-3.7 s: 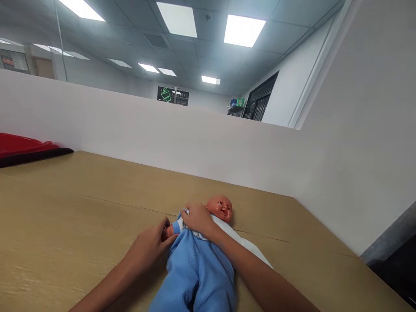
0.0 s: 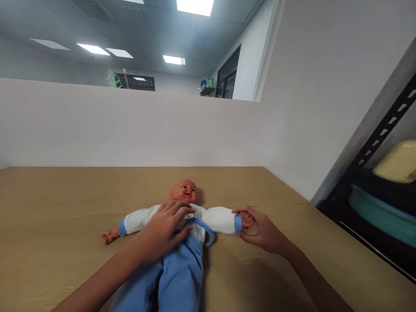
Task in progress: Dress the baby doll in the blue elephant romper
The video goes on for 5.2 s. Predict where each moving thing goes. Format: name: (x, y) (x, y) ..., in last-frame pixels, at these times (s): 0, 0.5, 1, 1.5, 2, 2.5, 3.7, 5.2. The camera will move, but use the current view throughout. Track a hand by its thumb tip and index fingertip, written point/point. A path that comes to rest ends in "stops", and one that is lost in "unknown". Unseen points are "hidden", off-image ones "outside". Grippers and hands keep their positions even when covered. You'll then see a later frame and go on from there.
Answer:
left hand: (188, 227)/(193, 215) (197, 233)/(204, 235) (199, 216)/(197, 215) (201, 221)/(199, 223) (197, 210)/(196, 213) (191, 205)/(192, 207) (149, 226)/(150, 232) (209, 226)/(215, 214)
right hand: (238, 237)/(232, 216) (216, 237)/(218, 222) (203, 238)/(198, 231) (211, 228)/(216, 224) unknown

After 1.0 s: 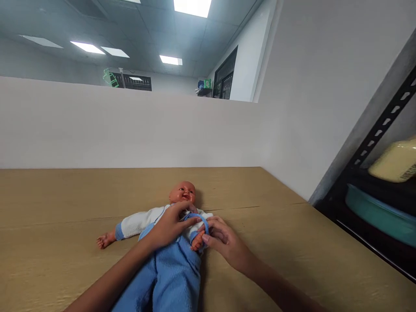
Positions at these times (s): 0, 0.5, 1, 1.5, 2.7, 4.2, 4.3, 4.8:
baby doll in blue elephant romper: (172, 246) (174, 249) (173, 245) (173, 246) (171, 248) (174, 241) (174, 239) (178, 235)
left hand: (201, 218)/(198, 217) (203, 223)/(200, 224) (198, 212)/(197, 214) (192, 206)/(193, 208) (150, 229)/(150, 235) (210, 227)/(216, 215) (213, 219)/(216, 211) (191, 181)/(191, 185)
right hand: (206, 240)/(200, 233) (213, 229)/(217, 225) unknown

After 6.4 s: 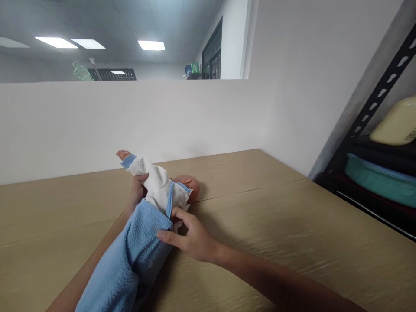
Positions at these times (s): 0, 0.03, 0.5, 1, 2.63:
baby doll in blue elephant romper: (144, 231) (144, 230) (144, 231) (147, 229) (150, 238)
left hand: (151, 175)/(156, 169) (151, 175)/(156, 169) (154, 176)/(162, 173) (147, 173)/(147, 170) (158, 177)/(162, 174)
right hand: (156, 238)/(158, 225) (157, 238)/(157, 224) (155, 254)/(163, 231) (169, 246)/(171, 233) (149, 228)/(158, 212)

